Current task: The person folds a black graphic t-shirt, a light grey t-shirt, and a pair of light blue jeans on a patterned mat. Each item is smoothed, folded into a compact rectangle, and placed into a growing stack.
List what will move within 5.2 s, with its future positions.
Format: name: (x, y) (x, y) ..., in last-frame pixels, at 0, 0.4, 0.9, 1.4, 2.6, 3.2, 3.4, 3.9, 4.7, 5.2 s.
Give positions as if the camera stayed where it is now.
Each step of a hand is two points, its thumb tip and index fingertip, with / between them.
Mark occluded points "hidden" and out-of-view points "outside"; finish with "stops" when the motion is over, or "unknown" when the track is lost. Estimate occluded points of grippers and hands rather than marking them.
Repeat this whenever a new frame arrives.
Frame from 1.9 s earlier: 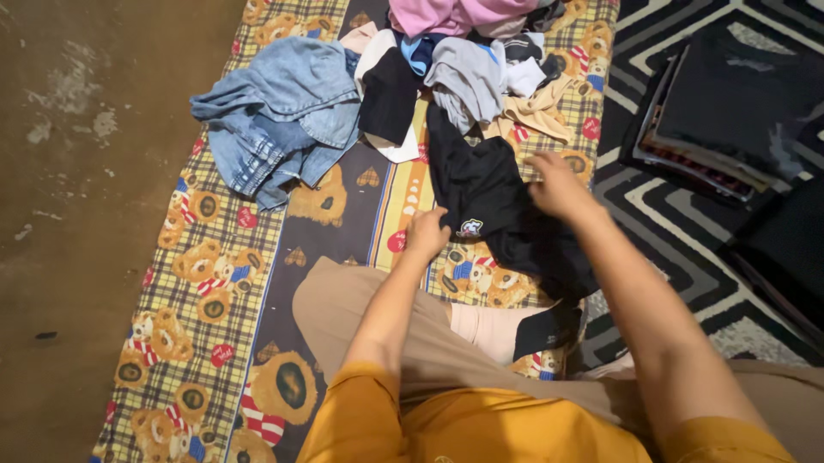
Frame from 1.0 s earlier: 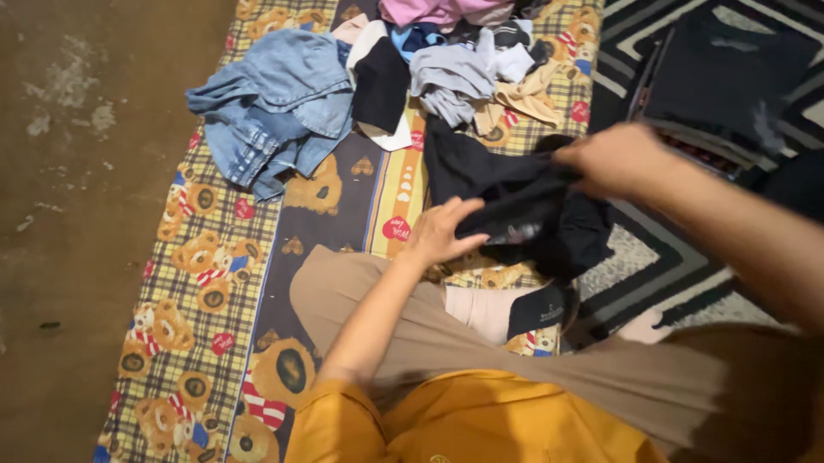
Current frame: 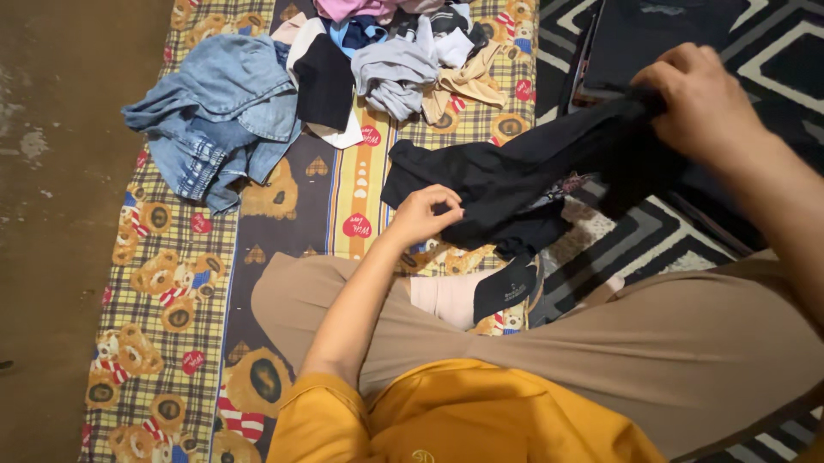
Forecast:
black graphic t-shirt: (534, 174) (534, 177) (540, 177) (545, 177) (514, 150) (543, 202) (561, 194) (602, 122) (408, 119) (392, 145)
left hand: (462, 215)/(458, 207) (483, 196)/(487, 185) (522, 239)/(522, 232) (489, 191)/(489, 183) (388, 98)/(383, 98) (486, 209)/(495, 178) (507, 177)/(516, 156) (483, 47)/(498, 15) (256, 19)/(265, 3) (306, 159)/(290, 153)
right hand: (669, 118)/(641, 83) (676, 120)/(659, 99) (689, 122)/(672, 108) (693, 123)/(678, 115) (640, 99)/(640, 98) (645, 222)/(649, 194) (659, 216)/(659, 188) (690, 194)/(695, 158) (382, 221)/(356, 197) (344, 241)/(331, 227)

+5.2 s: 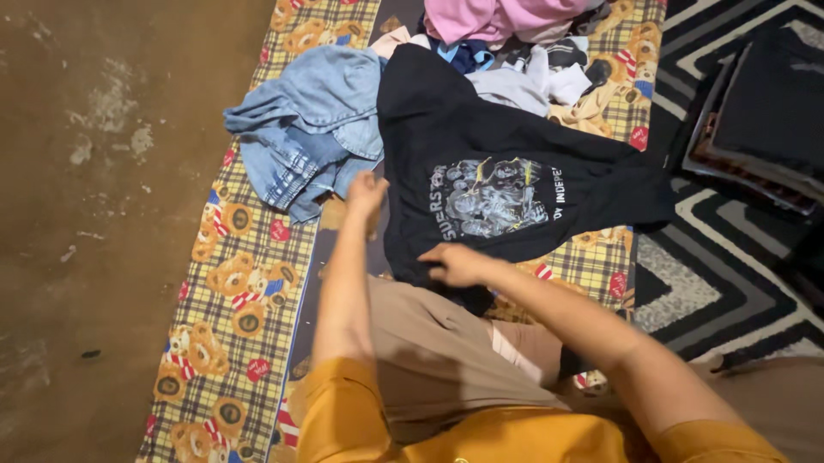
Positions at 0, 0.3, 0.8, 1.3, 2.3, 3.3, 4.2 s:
black graphic t-shirt: (496, 180) (485, 179) (488, 179) (489, 187) (566, 1) (511, 137) (514, 161)
left hand: (391, 178)/(372, 169) (416, 238)/(383, 236) (386, 231)/(367, 225) (412, 260)/(406, 263) outside (376, 234)/(364, 223) (377, 200)/(374, 206)
right hand: (432, 276)/(419, 258) (546, 225)/(528, 206) (644, 240)/(641, 229) (651, 260)/(651, 254) outside (679, 252)/(682, 242) (520, 242)/(520, 222)

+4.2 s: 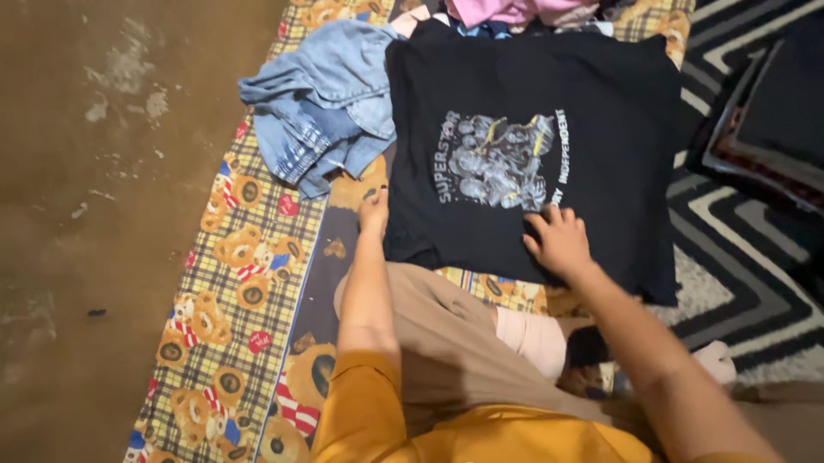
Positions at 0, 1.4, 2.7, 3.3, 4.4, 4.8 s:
black graphic t-shirt: (528, 154) (525, 160) (525, 156) (531, 156) (520, 173) (528, 161)
left hand: (386, 185)/(383, 192) (385, 201)/(375, 192) (382, 128)/(369, 131) (430, 213)/(425, 201) (397, 266)/(402, 254) (383, 216)/(391, 208)
right hand: (526, 237)/(529, 218) (525, 243)/(528, 222) (528, 228)/(530, 217) (529, 236)/(530, 220) (648, 305)/(648, 289) (719, 234)/(715, 235)

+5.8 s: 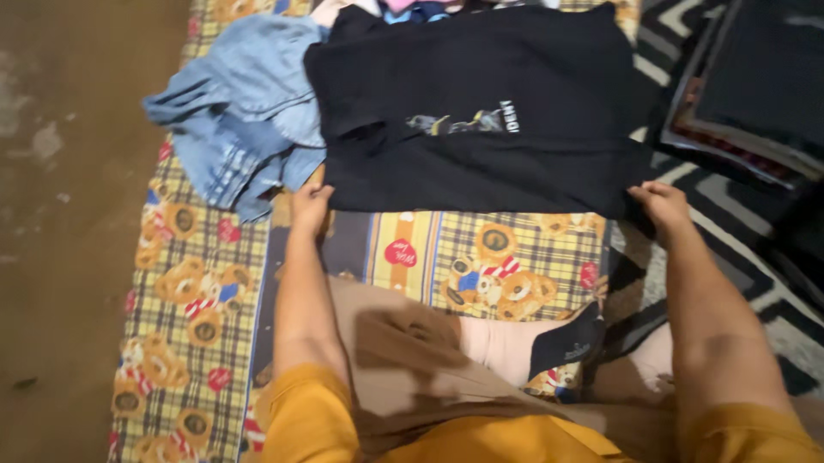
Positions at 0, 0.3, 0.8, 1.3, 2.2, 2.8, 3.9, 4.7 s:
black graphic t-shirt: (476, 116) (483, 123) (485, 128) (483, 179) (476, 177) (472, 178) (473, 186) (480, 168)
left hand: (333, 184)/(327, 185) (319, 195)/(318, 195) (305, 212)/(304, 209) (321, 256)/(317, 252) (414, 216)/(412, 204) (401, 210)/(411, 190) (366, 274)/(366, 263) (336, 250)/(320, 235)
right hand: (636, 187)/(640, 189) (660, 177)/(665, 179) (677, 164)/(685, 170) (650, 233)/(663, 250) (626, 215)/(626, 205) (651, 218)/(660, 202) (640, 274)/(633, 267) (463, 239)/(459, 236)

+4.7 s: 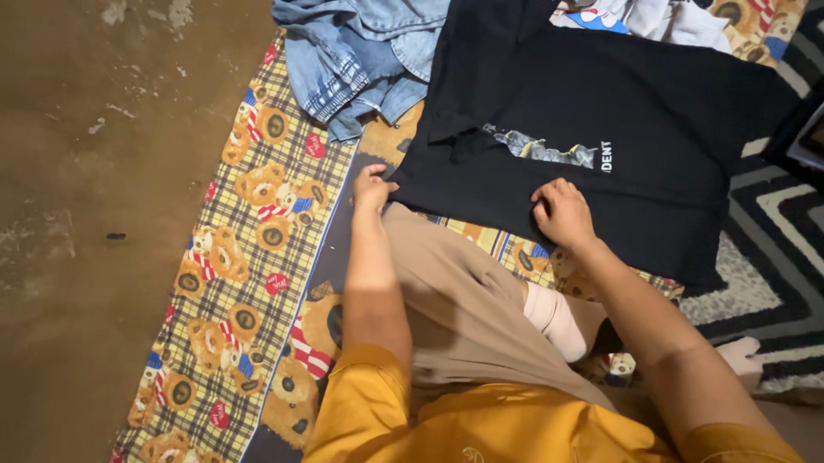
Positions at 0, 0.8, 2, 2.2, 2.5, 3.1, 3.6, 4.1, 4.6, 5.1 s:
black graphic t-shirt: (573, 139) (579, 151) (576, 124) (575, 119) (574, 128) (568, 130) (576, 139) (584, 142) (578, 141) (583, 147)
left hand: (399, 190)/(386, 172) (446, 134)/(436, 118) (429, 124)/(421, 122) (428, 117)/(415, 107) (441, 122)/(451, 129) (416, 111)/(436, 132) (420, 121)/(418, 126) (442, 119)/(423, 116) (420, 116)/(416, 123) (431, 149)/(413, 129)
right hand: (539, 204)/(535, 199) (471, 159)/(464, 146) (464, 63)/(467, 55) (470, 50)/(477, 39) (482, 94)/(500, 69) (474, 196)/(463, 189) (507, 160)/(504, 168) (499, 153)/(500, 167) (508, 151)/(503, 157) (496, 162)/(505, 176)

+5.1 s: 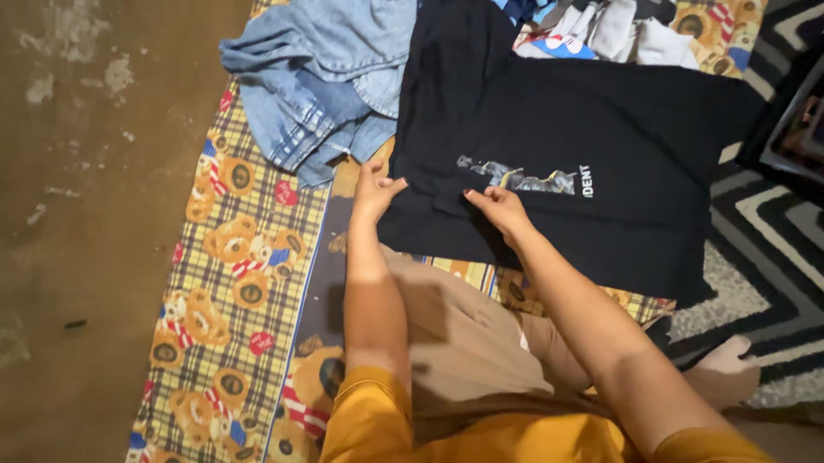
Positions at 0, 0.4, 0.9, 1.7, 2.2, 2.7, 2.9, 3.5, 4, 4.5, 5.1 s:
black graphic t-shirt: (556, 167) (552, 163) (550, 164) (548, 167) (542, 166) (536, 161) (536, 161) (526, 201) (530, 217) (522, 215) (537, 223)
left hand: (402, 184)/(381, 165) (393, 202)/(379, 175) (394, 187)/(383, 180) (396, 145)/(387, 135) (395, 107)/(385, 97) (395, 96)/(397, 81) (392, 106)/(398, 91) (367, 160)/(381, 157) (390, 169)/(393, 156) (555, 238)/(564, 224) (555, 243)/(559, 236)
right hand: (470, 192)/(481, 205) (473, 209)/(480, 210) (483, 199)/(489, 194) (524, 202)/(523, 185) (626, 109)/(621, 101) (647, 86)/(641, 61) (653, 80)/(657, 63) (672, 219)/(679, 206) (716, 246)/(719, 245) (693, 221)/(674, 234) (715, 255)/(728, 254)

